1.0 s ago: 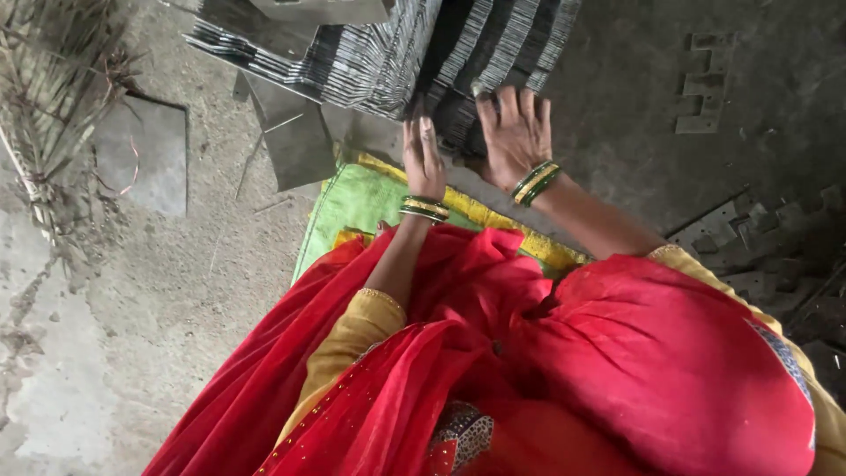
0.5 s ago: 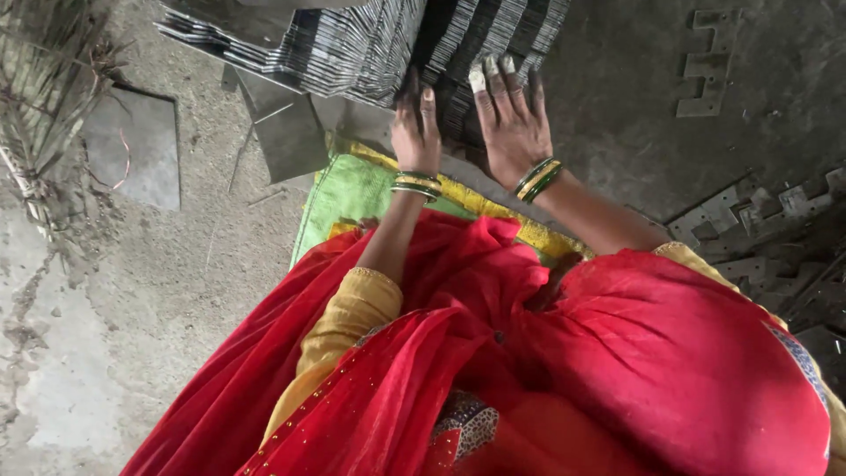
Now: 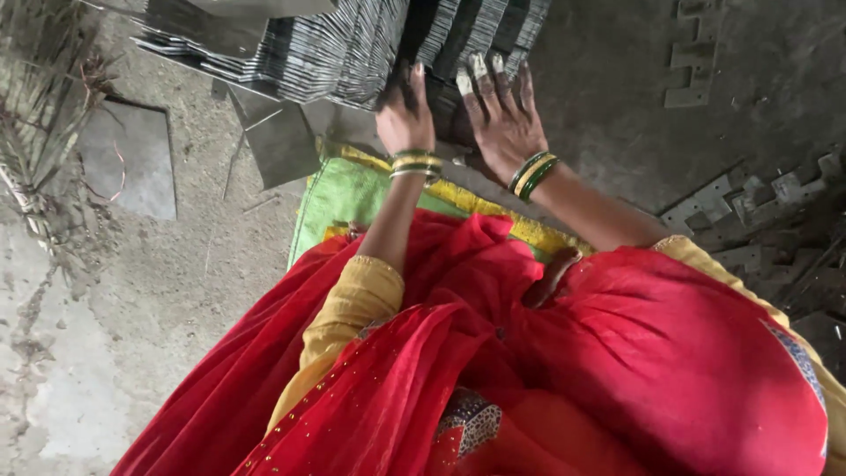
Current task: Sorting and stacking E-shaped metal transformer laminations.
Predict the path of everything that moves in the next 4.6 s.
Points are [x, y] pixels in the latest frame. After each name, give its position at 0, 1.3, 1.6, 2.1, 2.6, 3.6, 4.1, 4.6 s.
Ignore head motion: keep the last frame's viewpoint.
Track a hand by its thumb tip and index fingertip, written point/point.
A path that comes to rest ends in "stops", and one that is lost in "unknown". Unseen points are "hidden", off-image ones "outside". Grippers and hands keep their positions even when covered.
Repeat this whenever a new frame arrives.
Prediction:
E-shaped metal lamination: [694, 53] [694, 53] [694, 53] [694, 53] [694, 53] [694, 53] [677, 70] [684, 173]
bunch of E-shaped metal laminations: [711, 212] [711, 212] [711, 212] [711, 212] [711, 212] [711, 212] [711, 212] [727, 238]
left hand: [417, 75]/[408, 87] [392, 122]/[388, 123] [373, 128]/[373, 120] [384, 123]/[387, 113] [393, 128]/[387, 114] [559, 140]/[544, 124] [714, 84]/[672, 36] [673, 186]/[678, 159]
right hand: [487, 129]/[472, 95] [499, 177]/[498, 166] [479, 166]/[474, 155] [478, 170]/[473, 157] [498, 196]/[485, 163] [722, 222]/[735, 210] [743, 207]/[761, 220] [724, 255]/[743, 256]

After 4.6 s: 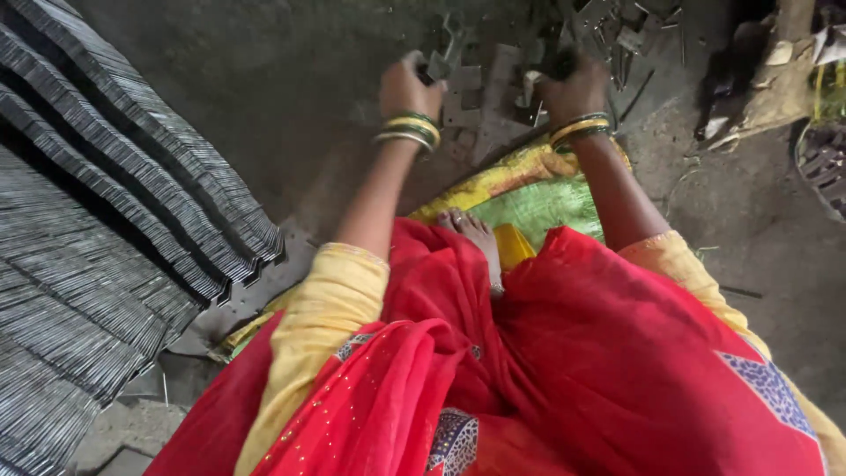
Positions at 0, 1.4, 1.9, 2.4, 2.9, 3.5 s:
E-shaped metal lamination: [442, 56] [410, 82] [374, 63] [409, 56] [400, 61] [387, 71]
bunch of E-shaped metal laminations: [502, 95] [462, 90] [457, 83] [430, 78] [411, 79] [389, 96]
left hand: [444, 79]/[421, 58] [411, 96]/[400, 89] [381, 78]/[366, 68] [446, 78]/[419, 79] [411, 87]/[383, 75] [402, 92]/[399, 79]
right hand: [541, 77]/[554, 60] [516, 115]/[531, 100] [516, 102]/[531, 76] [420, 138]/[433, 89] [439, 95]/[471, 67] [399, 133]/[396, 111]

